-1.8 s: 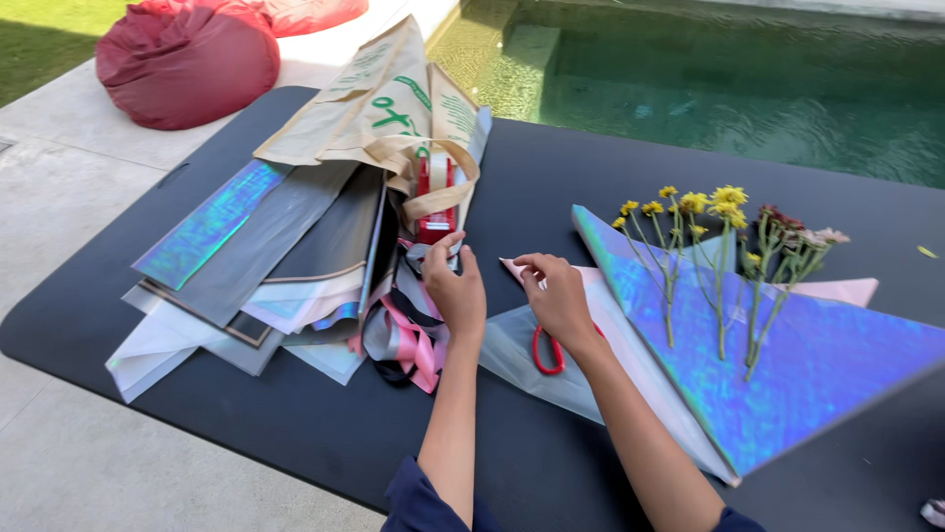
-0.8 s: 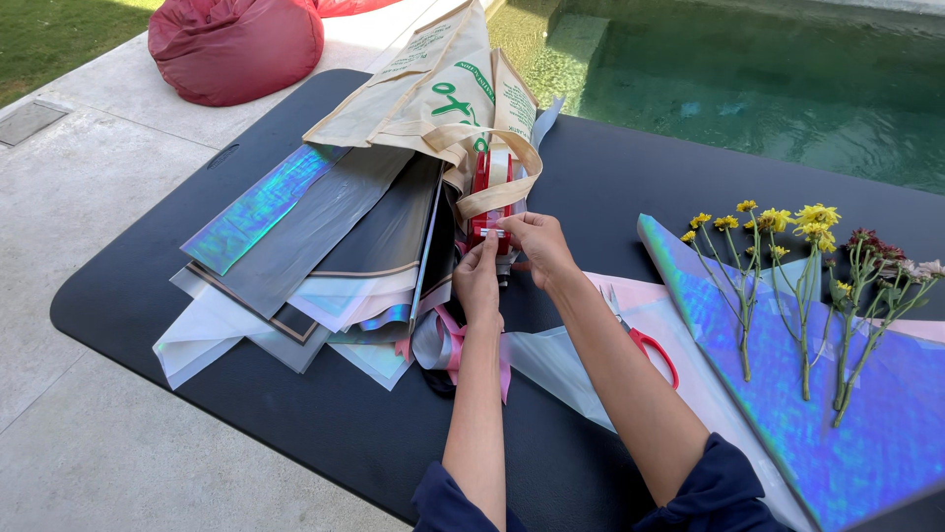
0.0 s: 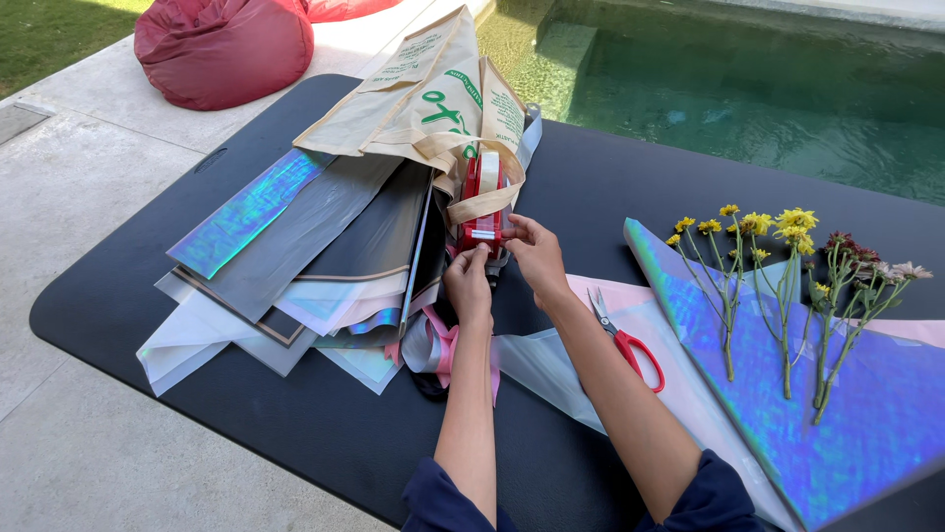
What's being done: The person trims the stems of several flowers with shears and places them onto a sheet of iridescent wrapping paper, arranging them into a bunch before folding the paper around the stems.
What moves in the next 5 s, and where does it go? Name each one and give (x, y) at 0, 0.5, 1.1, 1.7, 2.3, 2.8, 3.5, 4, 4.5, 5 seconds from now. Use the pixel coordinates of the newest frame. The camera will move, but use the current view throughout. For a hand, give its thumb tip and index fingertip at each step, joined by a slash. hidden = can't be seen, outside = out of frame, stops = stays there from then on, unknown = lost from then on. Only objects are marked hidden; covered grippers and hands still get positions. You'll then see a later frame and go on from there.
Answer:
left hand: (483, 247)/(490, 250) (564, 280)/(560, 280) (824, 375)/(844, 375) (806, 365)/(823, 349) (830, 414)/(832, 391) (826, 403)/(822, 382) (817, 411)/(819, 385) (814, 408)/(808, 378) (818, 410)/(812, 389) (814, 407)/(818, 391)
right hand: (506, 245)/(505, 216) (567, 292)/(556, 272) (848, 368)/(846, 358) (913, 369)/(916, 364) (852, 408)/(877, 339) (846, 383)/(848, 358) (825, 391)/(814, 387) (813, 394)/(823, 373) (840, 390)/(849, 359) (832, 396)/(841, 363)

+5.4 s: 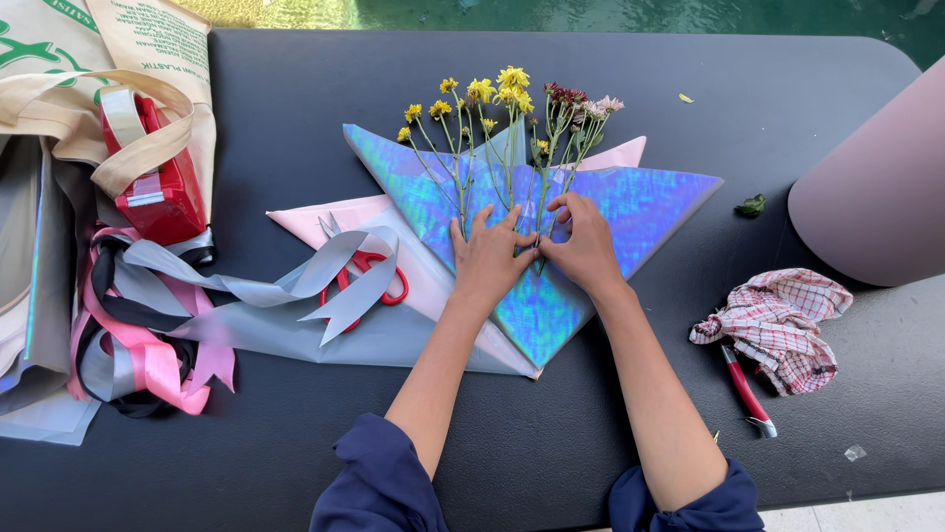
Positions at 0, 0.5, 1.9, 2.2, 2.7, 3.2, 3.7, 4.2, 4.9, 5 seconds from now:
left hand: (535, 251)/(538, 234) (535, 247)/(537, 236) (553, 268)/(551, 228) (563, 265)/(546, 231) (557, 254)/(544, 232) (466, 198)/(446, 172) (460, 191)/(450, 169) (477, 206)/(453, 173) (466, 236)/(457, 212) (471, 236)/(461, 208)
right hand: (545, 241)/(550, 213) (545, 241)/(547, 222) (567, 243)/(549, 225) (570, 244)/(551, 221) (567, 245)/(550, 224) (563, 234)/(545, 217) (560, 234)/(543, 215) (555, 239)/(544, 213) stops

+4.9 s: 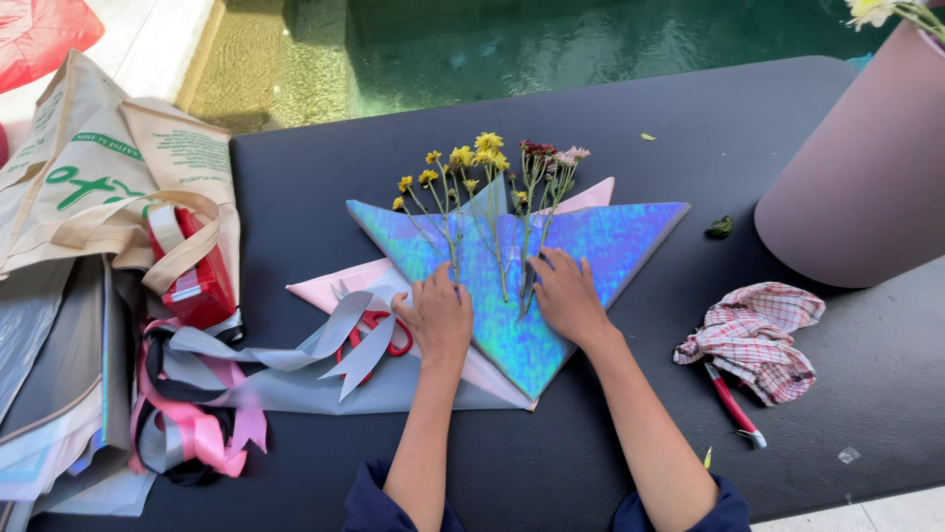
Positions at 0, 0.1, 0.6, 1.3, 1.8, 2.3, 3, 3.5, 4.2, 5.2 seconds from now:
white flower stem: (895, 12) (895, 12) (895, 12) (887, 30) outside (859, 24) (778, 103) (824, 382) (898, 494) (882, 484)
left hand: (459, 290)/(448, 270) (462, 290)/(450, 267) (659, 280)/(676, 269) (935, 90)/(932, 83) outside outside (756, 85)/(756, 64) (854, 399)/(850, 386) (903, 491)/(892, 480) (888, 485)/(880, 473)
right hand: (538, 287)/(531, 261) (537, 289)/(530, 261) (740, 264)/(722, 250) outside/(935, 44) outside outside outside outside outside outside

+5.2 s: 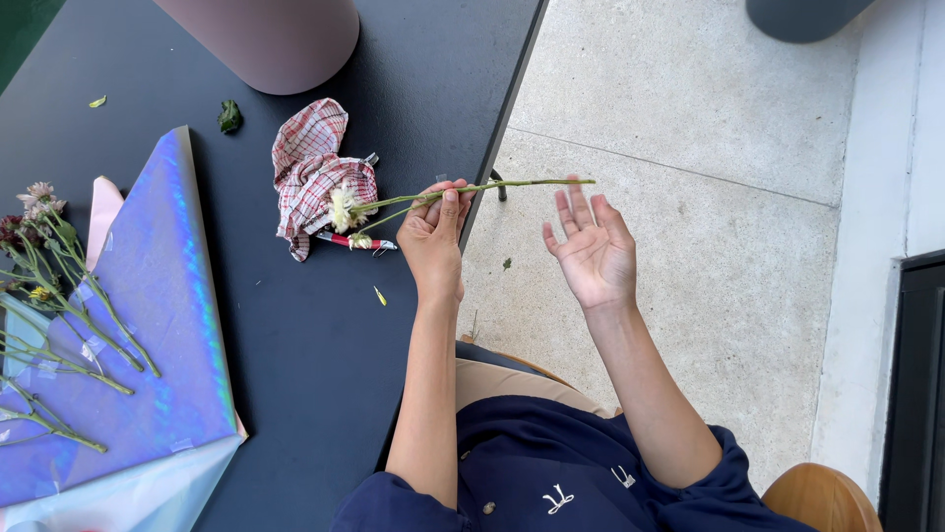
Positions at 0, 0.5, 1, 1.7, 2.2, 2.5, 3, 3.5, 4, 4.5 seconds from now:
white flower stem: (461, 189) (459, 190) (466, 205) (352, 233) (182, 313) (186, 310) (201, 304) (296, 280) (327, 280) (322, 284)
red-handled pruning shears: (351, 241) (351, 241) (351, 241) (331, 270) (314, 294) (281, 347) (344, 333) (426, 299) (455, 304) (449, 312)
left hand: (453, 191)/(451, 184) (452, 192)/(450, 187) (459, 203)/(459, 197) (353, 232)/(357, 224) (178, 312)/(190, 303) (177, 309)/(187, 299) (184, 310)/(196, 299) (286, 279)/(294, 274) (321, 276)/(329, 271) (321, 277)/(327, 271)
right hand: (600, 199)/(591, 189) (593, 206)/(587, 201) (586, 199)/(574, 196) (477, 223)/(480, 207) (352, 317)/(355, 308) (323, 394)/(305, 288) (383, 338)/(372, 285) (443, 281)/(444, 270) (470, 287)/(475, 293) (469, 290)/(473, 297)

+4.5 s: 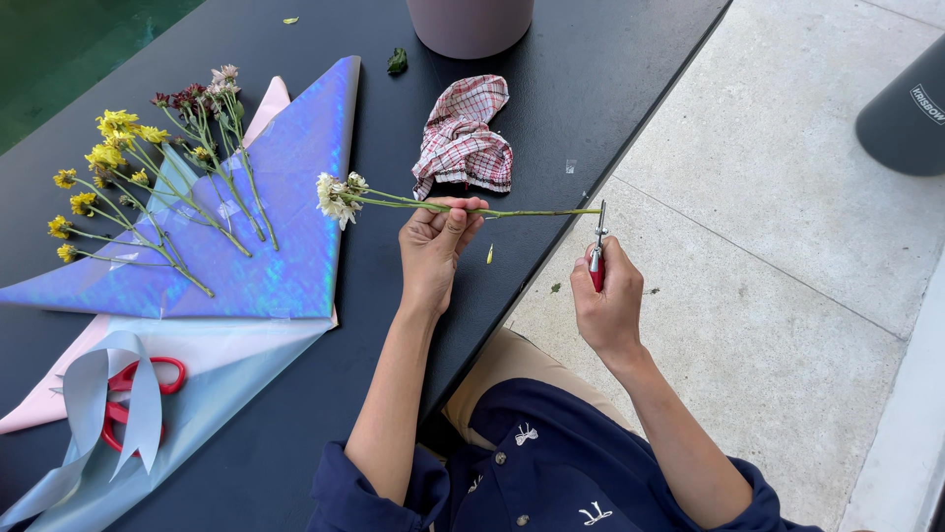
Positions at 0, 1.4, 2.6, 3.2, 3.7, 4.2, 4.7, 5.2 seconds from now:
white flower stem: (459, 211) (265, 198) (285, 198) (290, 196) (304, 191) (275, 202) (284, 201) (341, 191)
red-handled pruning shears: (598, 251) (240, 283) (240, 283) (240, 283) (240, 283) (240, 283) (240, 283) (352, 248)
red and white checked cloth: (464, 137) (406, 191) (428, 320) (442, 329) (447, 314) (461, 228) (407, 133) (407, 133)
left hand: (464, 205)/(466, 203) (298, 193)/(310, 187) (288, 204)/(307, 185) (298, 202)/(318, 186) (309, 193)/(334, 174) (273, 200)/(295, 182) (287, 198)/(315, 184) (349, 187)/(372, 182)
right hand: (583, 261)/(584, 269) (367, 192)/(357, 170) (403, 294)/(395, 297) (413, 294)/(410, 300) (418, 284)/(418, 289) (416, 249)/(428, 236) (409, 212)/(411, 149) (470, 257)/(486, 201)

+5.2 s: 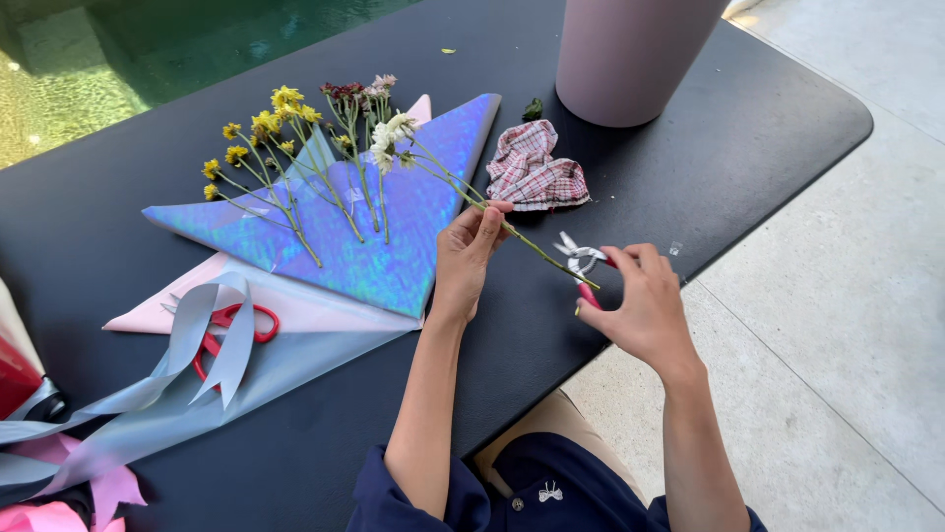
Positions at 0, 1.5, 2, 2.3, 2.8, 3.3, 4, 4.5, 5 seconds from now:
white flower stem: (484, 207) (786, 219) (788, 221) (787, 222) (779, 220) (669, 205) (442, 176) (435, 167) (300, 138)
red-handled pruning shears: (586, 269) outside outside outside outside (912, 282) (551, 260) stops
red and white checked cloth: (533, 168) (533, 168) (533, 168) (533, 168) (533, 168) (533, 168) (526, 161) (474, 232) (530, 214)
left hand: (495, 206)/(511, 207) (805, 248)/(791, 242) (809, 246)/(792, 242) (809, 245)/(789, 243) (799, 243)/(783, 242) (689, 213)/(684, 211) (460, 178)/(460, 173) (454, 175)/(458, 179) (312, 138)/(327, 131)
right hand: (575, 300)/(603, 253) (752, 353)/(797, 328) (756, 349)/(798, 329) (756, 348)/(793, 329) (763, 346)/(793, 329) (695, 322)/(730, 289) (524, 187)/(518, 175) (475, 224)/(481, 228) (532, 224)/(545, 176)

